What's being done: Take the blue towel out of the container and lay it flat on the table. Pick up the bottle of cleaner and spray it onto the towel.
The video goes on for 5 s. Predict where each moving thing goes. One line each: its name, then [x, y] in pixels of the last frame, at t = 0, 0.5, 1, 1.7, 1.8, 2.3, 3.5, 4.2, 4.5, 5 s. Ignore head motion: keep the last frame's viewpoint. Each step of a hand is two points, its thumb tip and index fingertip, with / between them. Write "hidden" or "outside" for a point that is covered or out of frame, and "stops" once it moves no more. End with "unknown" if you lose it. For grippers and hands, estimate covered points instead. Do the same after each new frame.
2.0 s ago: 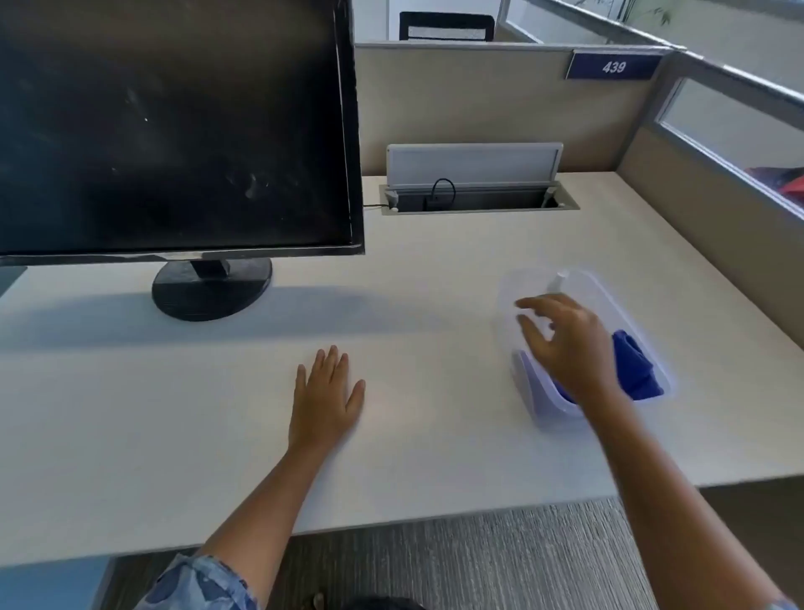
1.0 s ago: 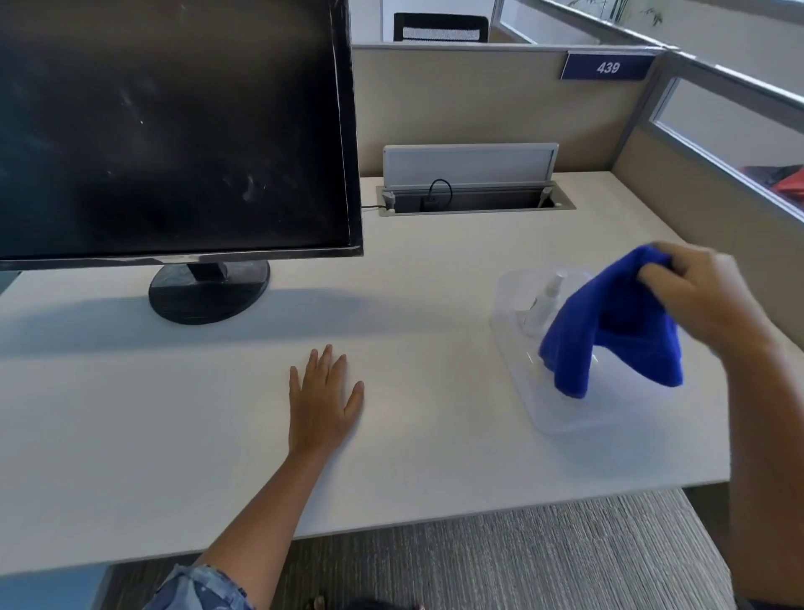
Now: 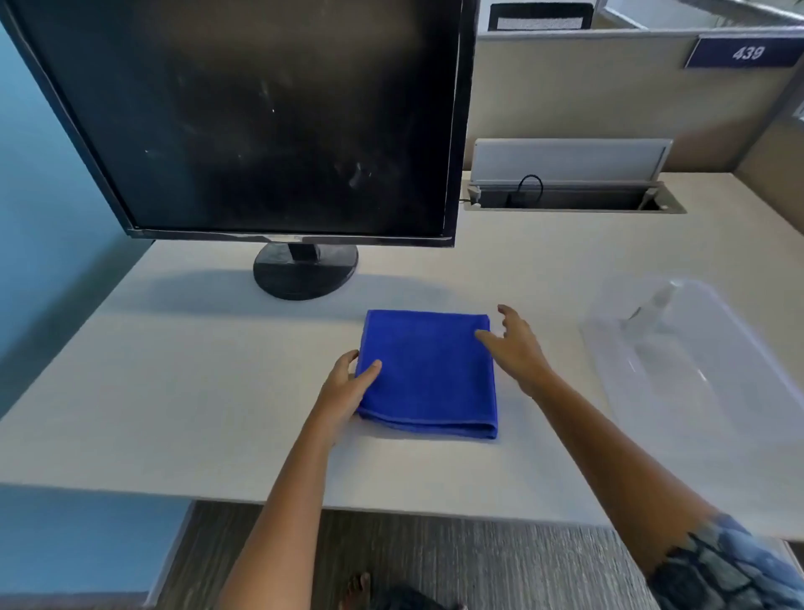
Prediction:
small white spray bottle: [651, 311] [651, 311] [651, 311] [651, 311] [651, 311] [714, 242] [391, 353] [393, 357] stops
small clear bottle cap: [672, 288] [672, 288] [672, 288] [703, 257] [709, 250] [741, 218] [394, 326] [395, 332] [395, 329] [395, 342]
left hand: [379, 355]/[366, 352] [421, 349]/[410, 327] [417, 371]/[400, 334] [419, 376]/[396, 337] [420, 372]/[397, 338] [407, 369]/[394, 340] [410, 360]/[403, 324] [409, 361]/[405, 329] [409, 359]/[403, 325] [409, 365]/[410, 333]
right hand: [477, 331]/[498, 308] [427, 369]/[441, 336] [451, 373]/[467, 338] [656, 273]/[696, 250] [659, 292]/[694, 275] [716, 218]/[724, 215] [382, 320]/[384, 317] [378, 326]/[377, 317] [377, 324]/[383, 313] [375, 328]/[372, 318]

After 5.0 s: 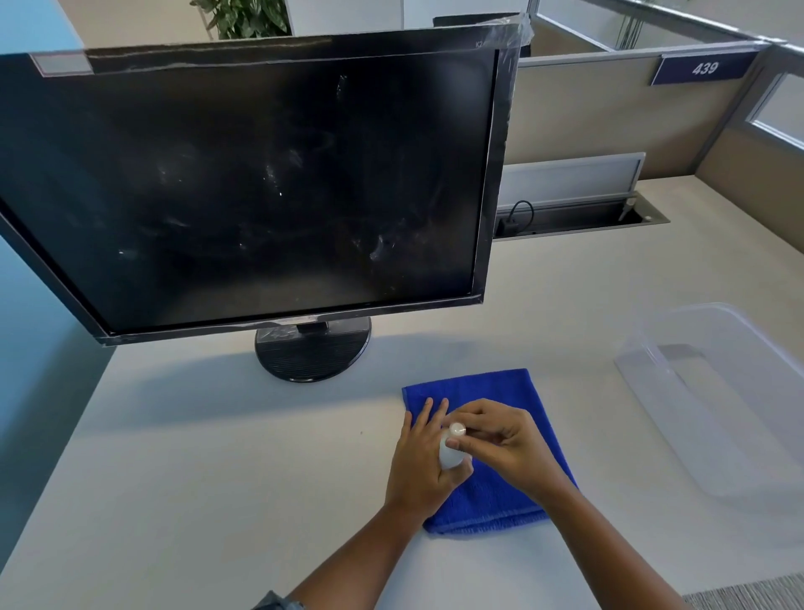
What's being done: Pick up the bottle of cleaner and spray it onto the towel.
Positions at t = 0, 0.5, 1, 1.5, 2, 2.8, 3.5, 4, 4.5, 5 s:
small white spray bottle: [452, 448] [450, 442] [447, 441] [453, 444] [463, 431] [469, 426] [453, 433] [449, 434] [449, 432] [483, 426]
small clear bottle cap: [457, 430] [451, 420] [450, 422] hidden hidden [575, 353] [577, 371] [574, 373] [570, 374] [566, 375]
left hand: [470, 448]/[457, 406] [468, 445]/[454, 404] [468, 440]/[451, 401] [485, 427]/[470, 392] [476, 417]/[467, 449] [490, 421]/[477, 434] [477, 430]/[468, 435] [476, 433]/[463, 437] [471, 427]/[466, 424] [418, 430]/[401, 397]
right hand: [450, 435]/[440, 420] [440, 437]/[438, 410] [440, 439]/[440, 406] [423, 414]/[468, 424] [435, 401]/[487, 443] [546, 351]/[569, 356] [554, 379]/[578, 363] [475, 398]/[472, 396] [453, 429]/[454, 413] [495, 373]/[473, 381]

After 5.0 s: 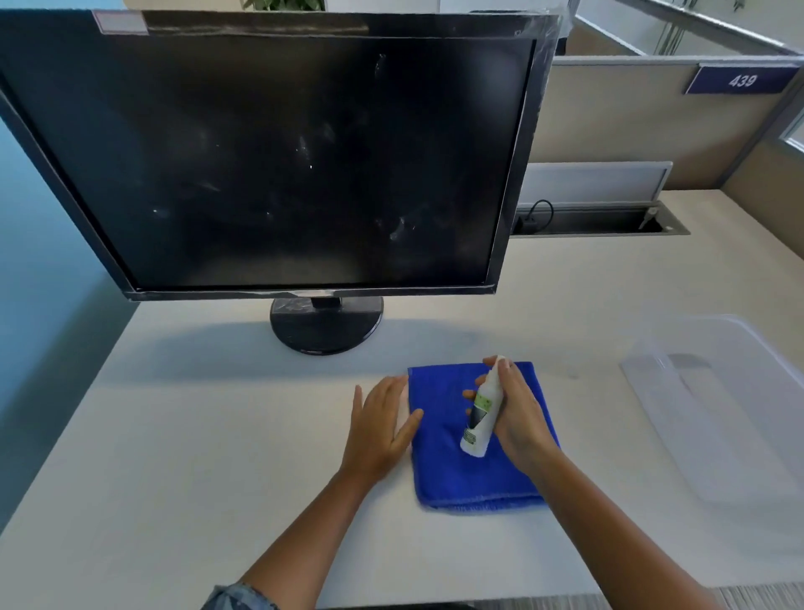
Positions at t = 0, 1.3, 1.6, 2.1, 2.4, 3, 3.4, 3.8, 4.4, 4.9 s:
small white spray bottle: [484, 410] [502, 442] [511, 463] [549, 473] [550, 430] [538, 429] [526, 438] [523, 462] [555, 483] [583, 408]
left hand: [420, 409]/[406, 377] [416, 417]/[408, 381] [417, 418]/[409, 381] [433, 436]/[418, 387] stops
right hand: [500, 360]/[478, 366] [454, 397]/[470, 428] [458, 416]/[472, 447] [495, 420]/[518, 460] [509, 384]/[522, 420] [497, 381]/[510, 411] [479, 392]/[496, 424] [471, 415]/[489, 447] [502, 433]/[523, 467] [555, 392]/[572, 398]

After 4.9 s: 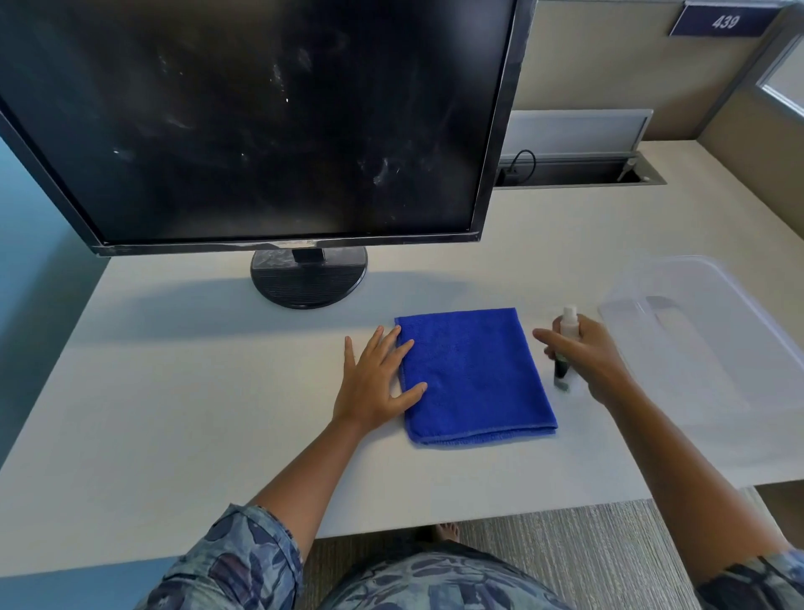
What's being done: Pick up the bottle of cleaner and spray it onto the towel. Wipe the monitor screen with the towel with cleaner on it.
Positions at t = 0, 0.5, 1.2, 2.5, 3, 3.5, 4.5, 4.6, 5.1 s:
blue towel: [472, 376] [472, 376] [472, 376] [423, 397] [283, 397] [235, 370] [232, 141] [254, 139] [108, 97]
small white spray bottle: [565, 347] [589, 321] [585, 324] [585, 324] [585, 324] hidden hidden hidden hidden
left hand: [425, 381]/[410, 338] [425, 380]/[409, 337] [425, 380]/[410, 338] [370, 377]/[365, 337] [213, 346]/[224, 345] [113, 240]/[109, 200] outside outside outside
right hand: [539, 332]/[555, 337] [573, 327]/[585, 307] [571, 302]/[627, 267] [419, 343]/[428, 327] [293, 358]/[313, 341] [240, 357]/[223, 363] [165, 106]/[219, 68] [180, 87]/[243, 55] outside

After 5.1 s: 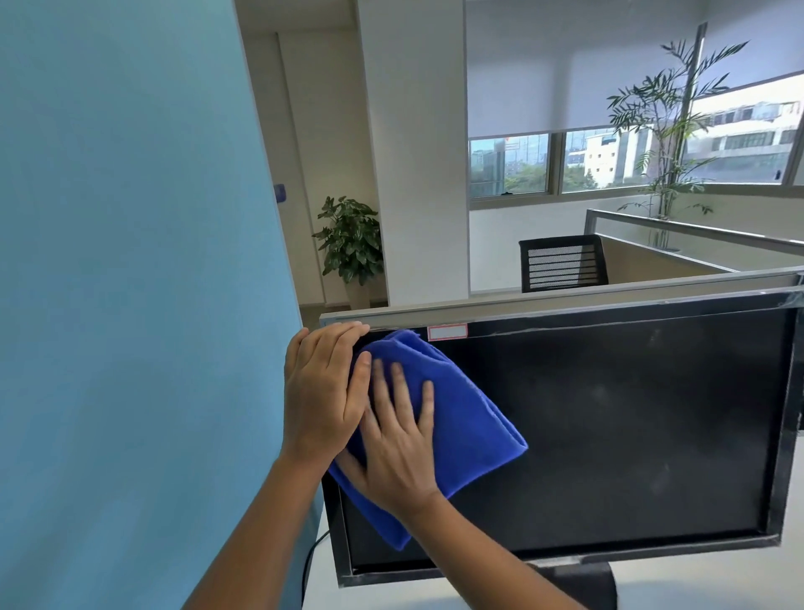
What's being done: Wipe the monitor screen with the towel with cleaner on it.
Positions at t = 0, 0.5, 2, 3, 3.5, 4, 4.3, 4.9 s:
blue towel: [421, 434] [416, 516] [466, 446] [691, 498] [639, 534] [468, 450] [428, 450] [684, 406]
left hand: [363, 351]/[362, 329] [363, 349]/[358, 329] [364, 347]/[357, 328] [365, 343]/[355, 329] [371, 343]/[358, 329] [367, 340]/[359, 331] stops
right hand: [336, 431]/[363, 368] [358, 553]/[356, 493] [393, 441]/[441, 376] [646, 452]/[709, 438] [594, 486]/[650, 464] [396, 442]/[440, 382] [374, 460]/[393, 394] [633, 373]/[706, 343]

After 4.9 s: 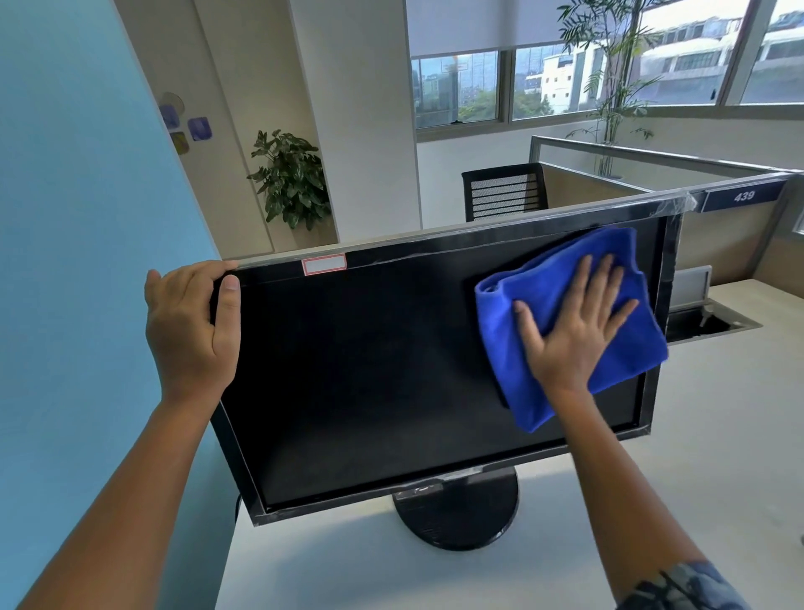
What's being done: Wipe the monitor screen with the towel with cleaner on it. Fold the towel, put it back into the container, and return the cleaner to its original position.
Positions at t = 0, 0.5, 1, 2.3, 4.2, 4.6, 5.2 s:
blue towel: [569, 323] [599, 403] [563, 440] [481, 529] hidden outside outside
right hand: [526, 295]/[594, 260] [565, 371]/[616, 344] [538, 411]/[581, 389] [462, 496]/[478, 482] unknown

